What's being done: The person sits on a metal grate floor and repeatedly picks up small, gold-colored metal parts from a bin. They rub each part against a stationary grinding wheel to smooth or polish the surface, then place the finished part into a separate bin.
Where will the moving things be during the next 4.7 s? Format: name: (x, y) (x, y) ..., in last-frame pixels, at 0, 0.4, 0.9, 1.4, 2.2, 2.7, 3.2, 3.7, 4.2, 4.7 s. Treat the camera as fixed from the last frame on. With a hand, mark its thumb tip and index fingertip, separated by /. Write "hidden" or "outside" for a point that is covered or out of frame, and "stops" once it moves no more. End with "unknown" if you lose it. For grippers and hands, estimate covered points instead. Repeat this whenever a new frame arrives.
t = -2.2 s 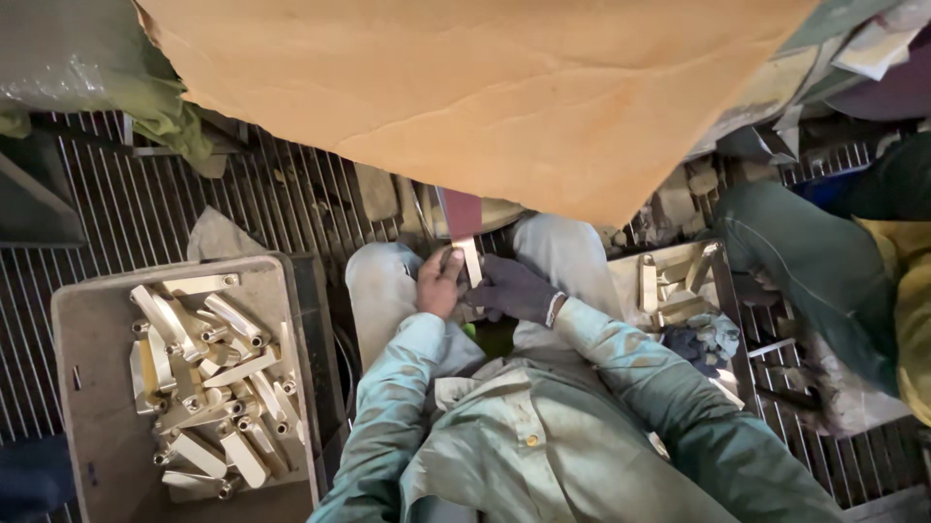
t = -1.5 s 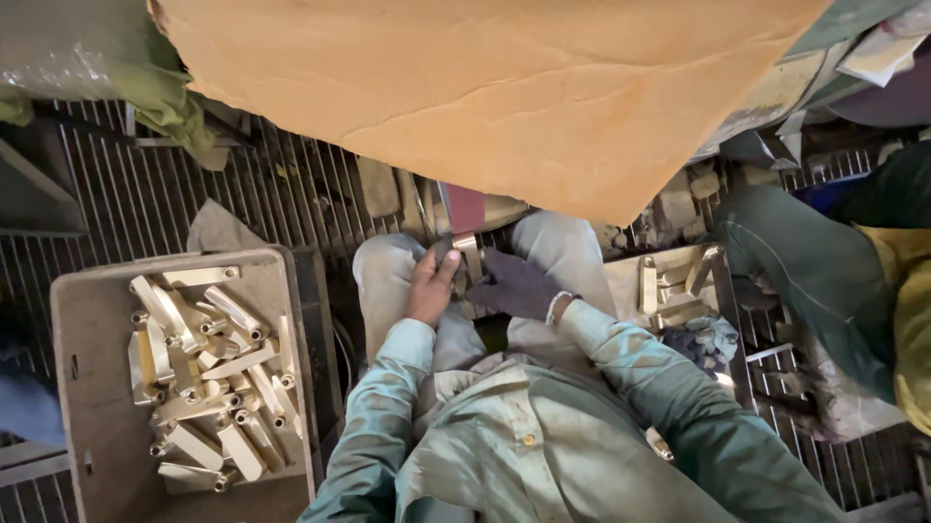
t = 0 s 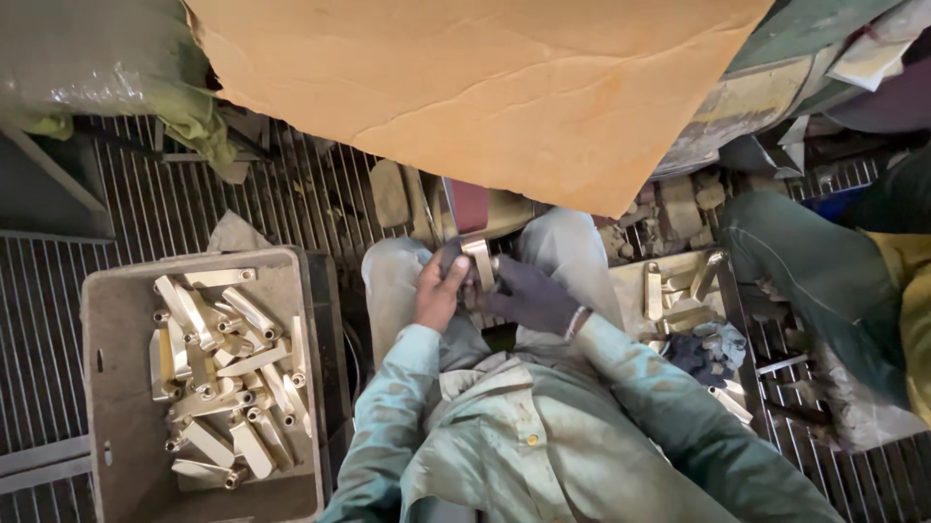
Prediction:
brass lever handle: (480, 264) (487, 297) (500, 288) (504, 256) (489, 237) (483, 242) (482, 243) (497, 245) (540, 296) (550, 302)
small dark grey pad: (451, 257) (457, 265) (471, 275) (475, 271) (479, 268) (479, 269) (482, 270) (472, 289) (476, 290) (481, 291)
left hand: (464, 257)/(467, 245) (466, 270)/(473, 252) (468, 258)/(482, 258) (468, 253)/(480, 248) (468, 247)/(479, 246) (465, 247)/(479, 247) (468, 251)/(481, 253) (457, 267)/(477, 269) (468, 292)/(481, 273) (483, 296)/(491, 278)
right hand: (482, 303)/(480, 279) (487, 332)/(478, 315) (515, 309)/(508, 278) (510, 269)/(510, 235) (499, 238)/(500, 232) (491, 210)/(493, 196) (491, 201)/(497, 190) (508, 237)/(504, 233) (543, 312)/(534, 286) (551, 323)/(541, 295)

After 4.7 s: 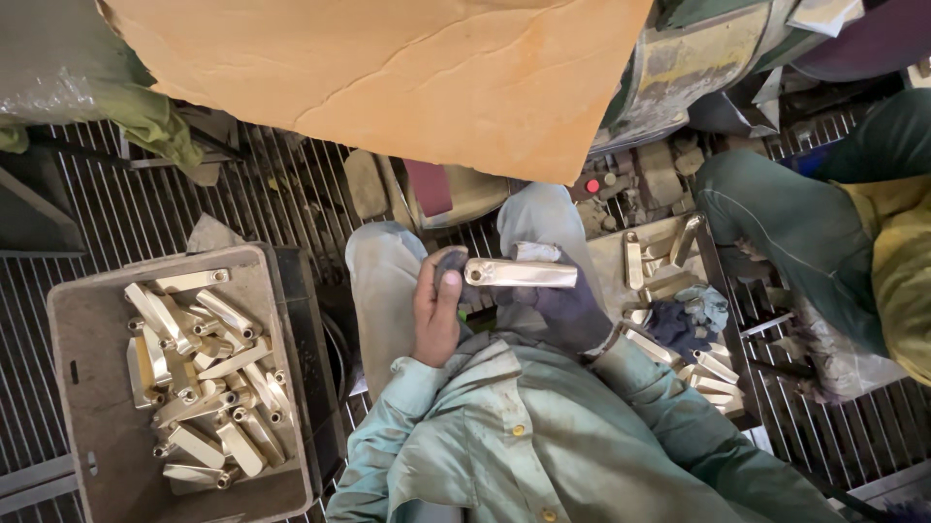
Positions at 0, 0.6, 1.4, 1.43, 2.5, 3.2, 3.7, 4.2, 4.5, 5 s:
brass lever handle: (521, 273) (504, 263) (519, 275) (519, 276) (481, 237) (469, 213) (472, 232) (457, 217) stops
small dark grey pad: (451, 267) (445, 252) (453, 265) (452, 265) (455, 253) stops
left hand: (452, 272)/(461, 254) (451, 260)/(453, 241) (462, 274)/(463, 252) (463, 274)/(463, 252) (444, 231)/(459, 227) stops
right hand: (521, 294)/(512, 267) (506, 281)/(508, 246) (523, 294)/(527, 261) (525, 296)/(526, 265) (488, 253)/(493, 223) (472, 218)/(473, 198) (491, 234)/(473, 208) (469, 208)/(472, 196) (465, 187)/(463, 172) (467, 205)/(453, 187)

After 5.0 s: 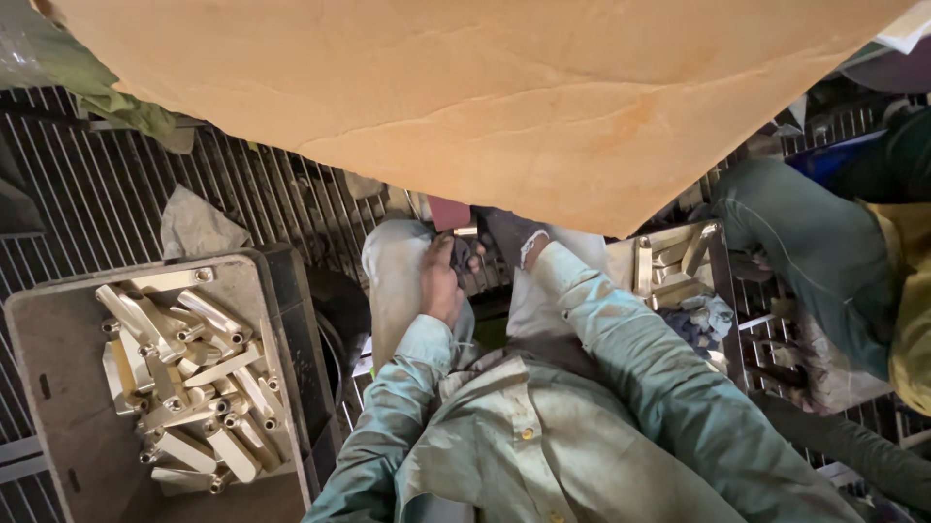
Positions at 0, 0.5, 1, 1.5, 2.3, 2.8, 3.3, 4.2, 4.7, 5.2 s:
brass lever handle: (465, 231) (485, 234) (527, 274) (543, 289) (622, 272) (660, 284) (640, 286) (651, 273) stops
small dark grey pad: (463, 256) (459, 279) (458, 288) (472, 300) (472, 300) (479, 310) (480, 310) (484, 317) (462, 310) (389, 328)
left hand: (448, 235)/(465, 231) (445, 265)/(463, 255) (446, 288)/(455, 262) (454, 300)/(470, 270) (492, 314)/(488, 282) (496, 323)/(496, 294) (498, 325)/(496, 298) (501, 328)/(499, 301) (485, 313)/(479, 278) unknown
right hand: (478, 212)/(462, 191) (492, 236)/(486, 243) (534, 317)/(523, 291) (560, 343)/(530, 300) (665, 322)/(652, 268) (691, 317)/(666, 297) (632, 316)/(637, 303) (677, 312)/(664, 322) (646, 321)/(637, 315) (628, 318)/(630, 295)

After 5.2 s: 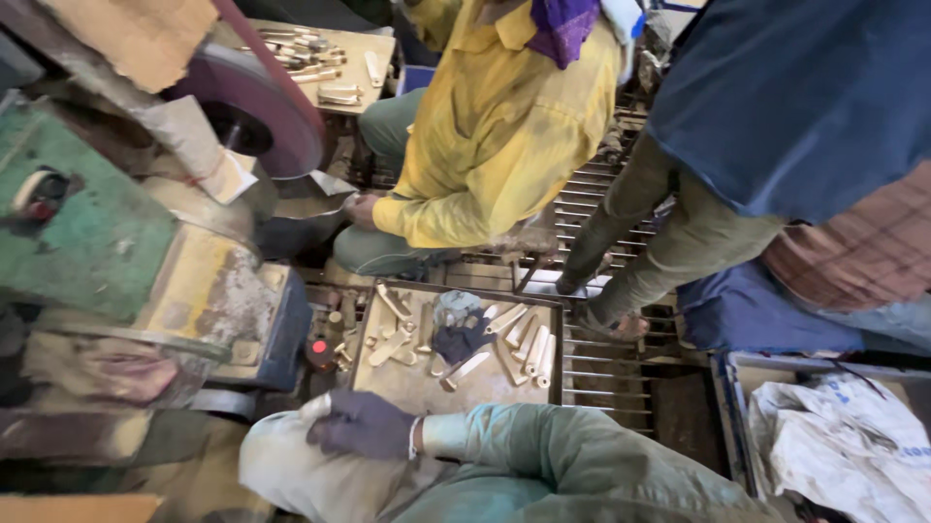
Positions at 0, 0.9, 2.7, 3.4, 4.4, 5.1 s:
right hand: (319, 435)/(307, 420) outside outside outside outside outside

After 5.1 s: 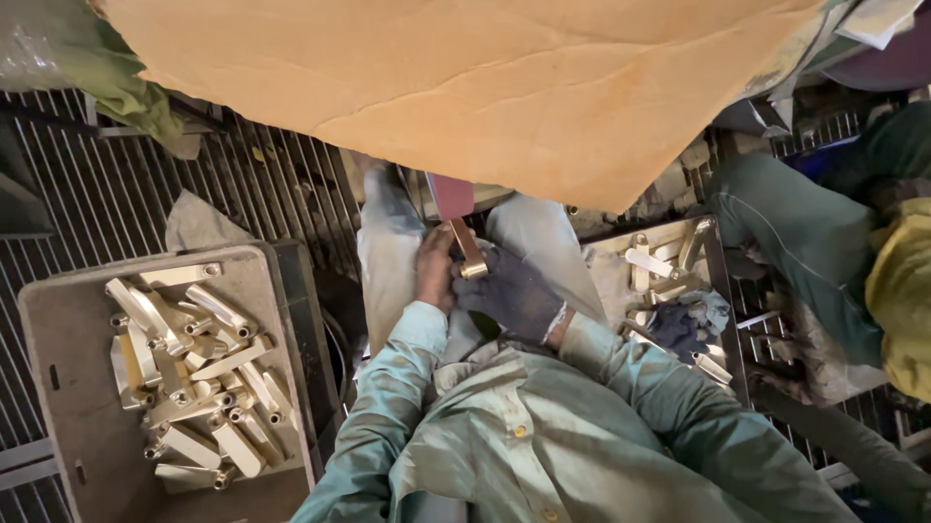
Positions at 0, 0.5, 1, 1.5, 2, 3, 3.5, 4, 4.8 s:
brass lever handle: (467, 247) (464, 239) (459, 232) (459, 237) (480, 297) (465, 244) (461, 234) (458, 229) (463, 238)
left hand: (448, 228)/(460, 222) (446, 221)/(458, 218) (433, 206)/(454, 203) (441, 207)/(458, 203) (446, 265)/(462, 253) (445, 225)/(458, 221) (439, 213)/(449, 208) (425, 195)/(450, 194) (430, 187)/(445, 185)
right hand: (488, 255)/(463, 249) (483, 238)/(462, 235) (474, 220)/(457, 220) (475, 235)/(456, 231) (491, 343)/(470, 303) (490, 249)/(466, 249) (478, 231)/(460, 229) (471, 218)/(457, 216) (444, 236)/(439, 220)

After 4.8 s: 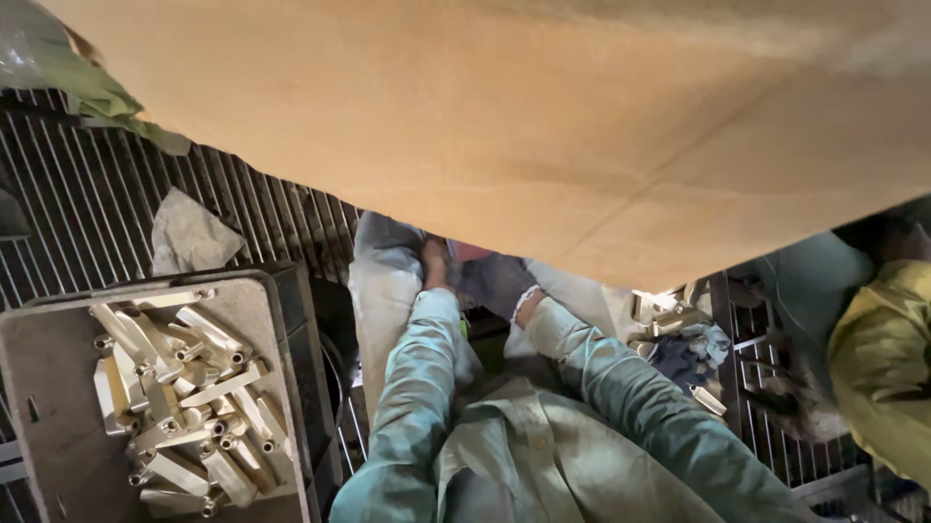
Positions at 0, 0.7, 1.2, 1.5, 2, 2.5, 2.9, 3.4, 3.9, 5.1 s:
brass lever handle: (472, 278) (479, 294) (494, 359) (501, 366) (500, 367) (498, 362) (495, 353) (496, 356) (497, 363) (490, 351)
left hand: (437, 213)/(452, 210) (457, 256)/(472, 249) (455, 320)/(469, 301) (463, 325)/(475, 303) (467, 325)/(481, 306) (461, 317)/(479, 298) (460, 312)/(479, 295) (462, 315)/(480, 294) (463, 321)/(480, 294) (450, 318)/(469, 305)
right hand: (451, 273)/(447, 254) (485, 350)/(480, 329) (513, 390)/(480, 367) (534, 399)/(485, 370) (520, 401)/(484, 371) (511, 392)/(481, 365) (499, 413)/(479, 383) (499, 404)/(484, 383) (524, 402)/(487, 366) (514, 410)/(510, 352)

